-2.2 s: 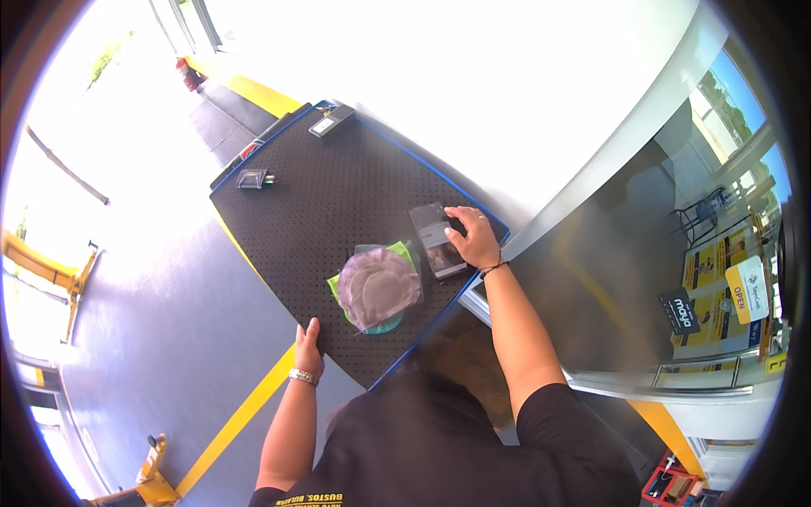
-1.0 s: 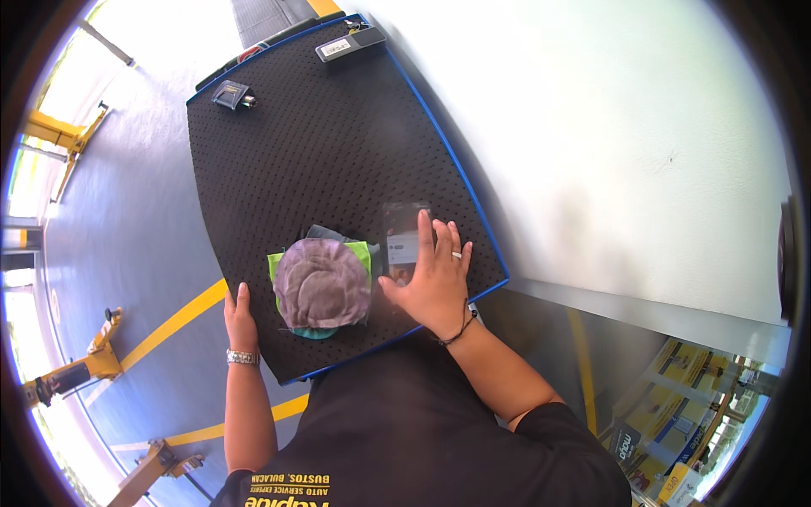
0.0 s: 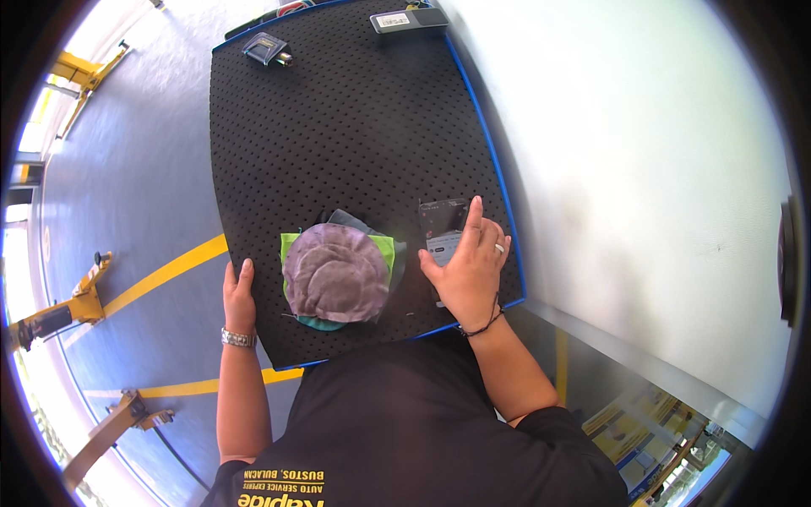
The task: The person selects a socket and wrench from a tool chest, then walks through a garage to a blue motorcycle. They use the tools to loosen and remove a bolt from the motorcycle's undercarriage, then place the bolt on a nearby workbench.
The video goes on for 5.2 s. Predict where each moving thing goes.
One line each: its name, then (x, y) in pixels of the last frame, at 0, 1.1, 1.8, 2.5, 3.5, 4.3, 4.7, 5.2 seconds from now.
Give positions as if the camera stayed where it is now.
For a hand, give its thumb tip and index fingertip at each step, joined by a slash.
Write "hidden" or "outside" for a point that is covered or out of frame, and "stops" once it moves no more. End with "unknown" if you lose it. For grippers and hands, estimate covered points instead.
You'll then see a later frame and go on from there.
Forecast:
flat dark plastic retail package: (447, 246) (457, 249) (464, 258) (457, 251) (484, 241) (444, 251) stops
blue drawer with socket set: hidden hidden hidden hidden hidden (209, 212) (226, 200) (213, 214)
left hand: (246, 260)/(250, 250) (243, 256)/(247, 247) (242, 256)/(247, 248) (238, 257)/(239, 247) (246, 258)/(244, 245) (273, 273)/(284, 257) (274, 246)/(295, 242) (198, 254)/(209, 249)
right hand: (431, 254)/(480, 200) (438, 249)/(488, 197) (459, 294)/(513, 238) (433, 262)/(484, 209) (468, 247)/(519, 199) (236, 269)/(240, 228) (245, 257)/(250, 229) (244, 260)/(252, 237)

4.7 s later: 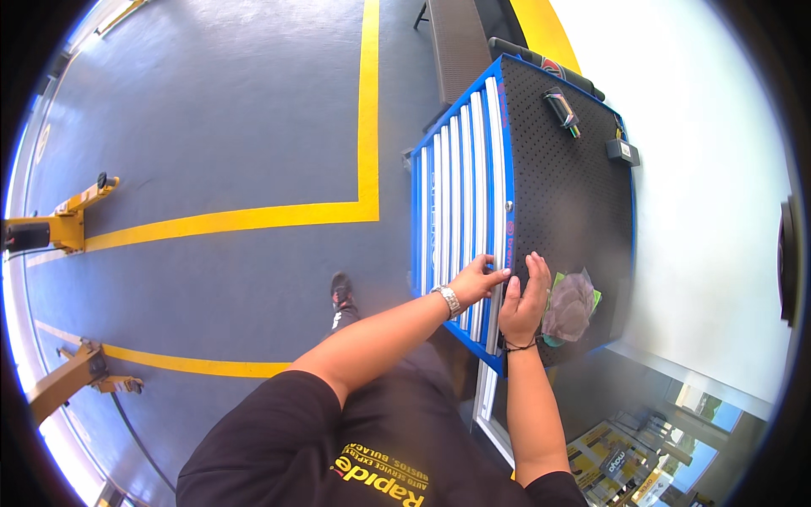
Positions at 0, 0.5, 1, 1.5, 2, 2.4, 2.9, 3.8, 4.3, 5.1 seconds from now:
blue drawer with socket set: (494, 213) (457, 214) (408, 211) (420, 205) stops
large ratchet with teal handle: hidden (475, 136) (475, 136) (404, 140) (432, 121) (345, 189) (330, 266) (482, 381) (390, 342) (347, 260)
left hand: (508, 269)/(496, 266) (393, 243)/(397, 240) (336, 231)/(311, 194) (404, 135)/(407, 130) (403, 124)/(407, 118) (334, 203)/(336, 192) (331, 274)/(332, 254) (487, 402)/(502, 354) unknown
right hand: (518, 278)/(532, 256) (519, 280)/(532, 263) (508, 277)/(524, 263) (525, 277)/(541, 263) (525, 276)/(542, 262) (527, 275)/(542, 262) (526, 277)/(541, 264) (497, 359)/(485, 338) (404, 324)/(393, 329) (338, 258)/(342, 262)

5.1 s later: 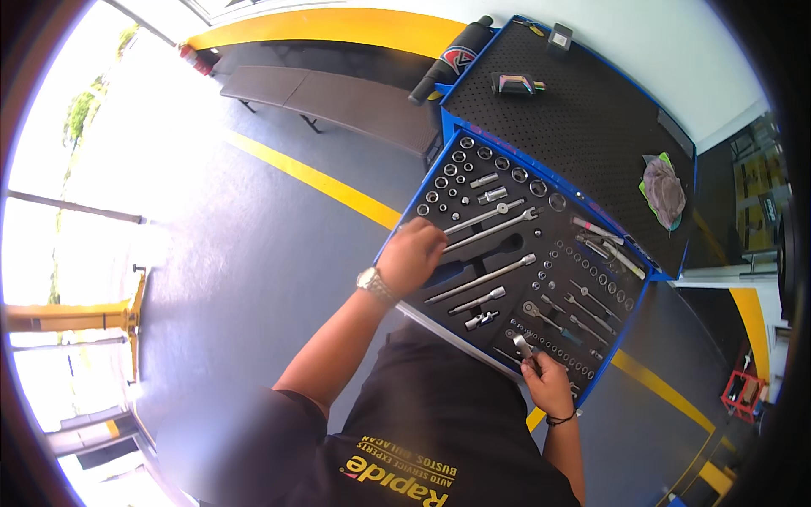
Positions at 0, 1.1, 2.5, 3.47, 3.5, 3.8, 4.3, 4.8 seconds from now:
large ratchet with teal handle: (537, 370) (501, 376) (503, 374) (512, 363) (512, 363) (513, 363) (527, 385) (510, 395)
left hand: (443, 248)/(443, 243) (428, 185)/(441, 188) (419, 222)/(422, 216) (381, 228)/(406, 246) (383, 228)/(406, 244) (395, 230)/(412, 239) (360, 236)/(357, 225) (390, 284)/(391, 282)
right hand: (526, 367)/(528, 363) (492, 366)/(501, 362) (494, 368)/(498, 364) (500, 358)/(506, 348) (499, 359)/(506, 348) (502, 359)/(509, 346) (514, 377)/(520, 374) (499, 381)/(514, 378)

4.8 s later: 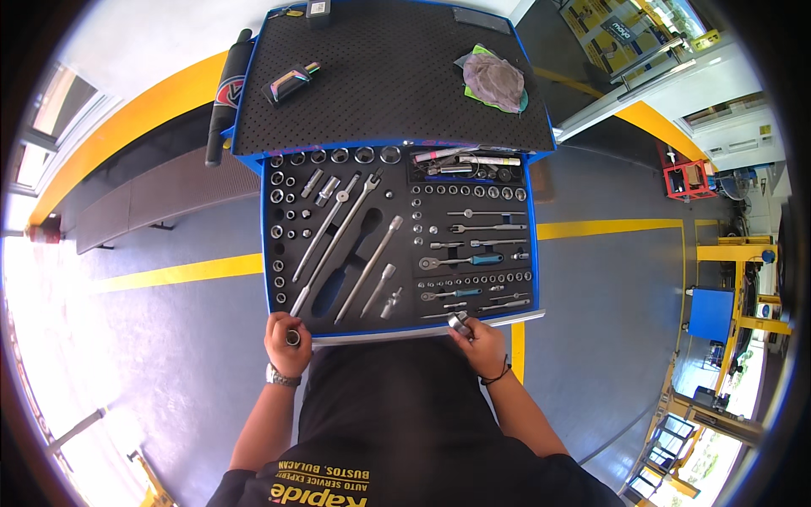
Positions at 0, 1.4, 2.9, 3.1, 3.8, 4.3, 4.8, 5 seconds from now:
blue drawer with wrench set: hidden (387, 166) (397, 237) stops
large ratchet with teal handle: (471, 337) (538, 310) (499, 320) (499, 320) (499, 318) (498, 316) (405, 296) (361, 297)
left hand: (298, 325)/(296, 323) (359, 172)/(360, 171) (356, 269)/(347, 242) (351, 258)/(347, 237) (368, 243)/(368, 229) (388, 234)/(388, 224) (391, 294)/(397, 293) (329, 282)/(340, 288)
right hand: (453, 333)/(463, 321) (527, 310)/(529, 307) (489, 312)/(494, 319) (489, 312)/(493, 317) unknown

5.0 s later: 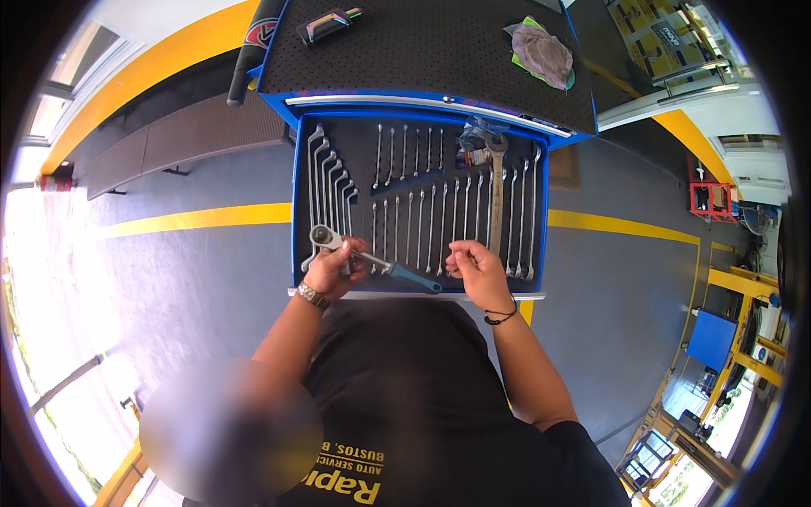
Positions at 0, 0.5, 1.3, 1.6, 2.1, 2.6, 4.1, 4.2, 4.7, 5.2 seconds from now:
large ratchet with teal handle: (376, 262) (293, 282) (307, 281) stops
bunch of chrome combination wrenches: (465, 218) (465, 218) (463, 231) (465, 230) (463, 229) (471, 227) (416, 247) (416, 247) (421, 237) (432, 239)
left hand: (344, 243)/(355, 250) (276, 242)/(293, 261) (299, 249)/(311, 262) stops
right hand: (455, 256)/(448, 251) (441, 277)/(448, 276) (454, 274)/(461, 278) (458, 274)/(464, 279) (448, 274)/(458, 277) (460, 270)/(470, 253) (417, 271)/(427, 267) (417, 271)/(427, 266) (421, 263)/(432, 259) (432, 265)/(440, 262)

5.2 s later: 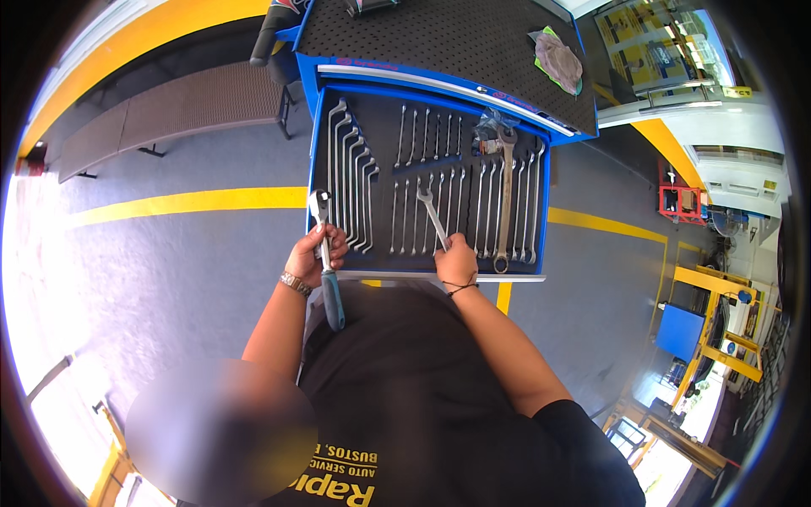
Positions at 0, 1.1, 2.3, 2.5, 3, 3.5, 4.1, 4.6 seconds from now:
large ratchet with teal handle: (326, 259) (330, 258) (329, 258) (329, 260) (330, 258) (330, 259) (312, 263) (283, 268)
bunch of chrome combination wrenches: (437, 224) (458, 203) (435, 237) (437, 238) (442, 238) (443, 239) (448, 229) (471, 266)
left hand: (319, 226)/(328, 236) (322, 228)/(332, 236) (322, 226)/(332, 237) (324, 228)/(332, 237) (325, 227)/(333, 237) (324, 229)/(333, 237) (306, 241)/(313, 240) (279, 252)/(278, 246)
right hand: (442, 249)/(450, 246) (453, 217)/(458, 220) (417, 250)/(422, 247) (421, 249)/(422, 247) (432, 245)/(428, 245) (432, 244)/(429, 244) (446, 252)/(446, 250) (470, 277)/(468, 279)

